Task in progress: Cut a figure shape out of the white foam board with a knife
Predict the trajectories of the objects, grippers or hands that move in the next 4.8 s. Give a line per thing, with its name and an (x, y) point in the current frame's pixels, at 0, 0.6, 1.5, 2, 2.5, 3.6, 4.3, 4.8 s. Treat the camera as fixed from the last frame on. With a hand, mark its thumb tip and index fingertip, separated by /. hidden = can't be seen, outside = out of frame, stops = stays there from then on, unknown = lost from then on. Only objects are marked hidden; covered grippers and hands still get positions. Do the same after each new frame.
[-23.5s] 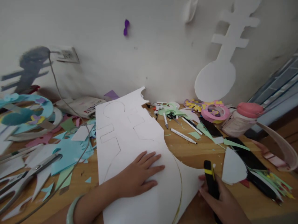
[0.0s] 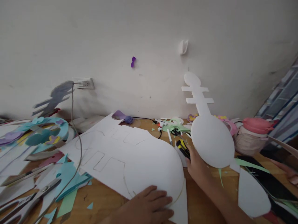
black and yellow utility knife: (184, 151) (196, 160) (193, 161) (197, 158) (195, 158) (204, 153) (194, 156) (197, 155)
left hand: (163, 223)/(172, 214) (161, 223)/(173, 215) (159, 221)/(173, 214) (163, 219)/(176, 213) (159, 214)/(176, 213) (159, 217)/(177, 214) stops
right hand: (188, 157)/(184, 144) (186, 151)/(192, 152) (184, 155)/(190, 154) (188, 150)/(195, 150) (185, 150)/(193, 150) (192, 146)/(199, 146) (185, 148)/(192, 148) (188, 147)/(195, 148)

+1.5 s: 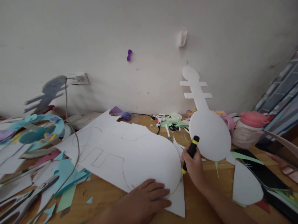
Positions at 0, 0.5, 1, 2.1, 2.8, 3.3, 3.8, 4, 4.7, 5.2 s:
black and yellow utility knife: (190, 155) (194, 152) (193, 152) (202, 147) (192, 150) (194, 149) (195, 147) (192, 147) (196, 144) (192, 147)
left hand: (158, 212)/(171, 205) (161, 210)/(174, 204) (158, 205)/(174, 204) (158, 209)/(174, 205) (158, 209)/(175, 205) (157, 209)/(174, 203) (159, 209)/(176, 204) stops
right hand: (181, 149)/(188, 148) (185, 144)/(193, 144) (183, 144)/(191, 144) (190, 140)/(197, 140) (183, 143)/(190, 142) (186, 142)/(192, 142) (186, 140)/(193, 140) (183, 141)/(189, 141) (187, 139)/(193, 138) (183, 141)/(189, 140)

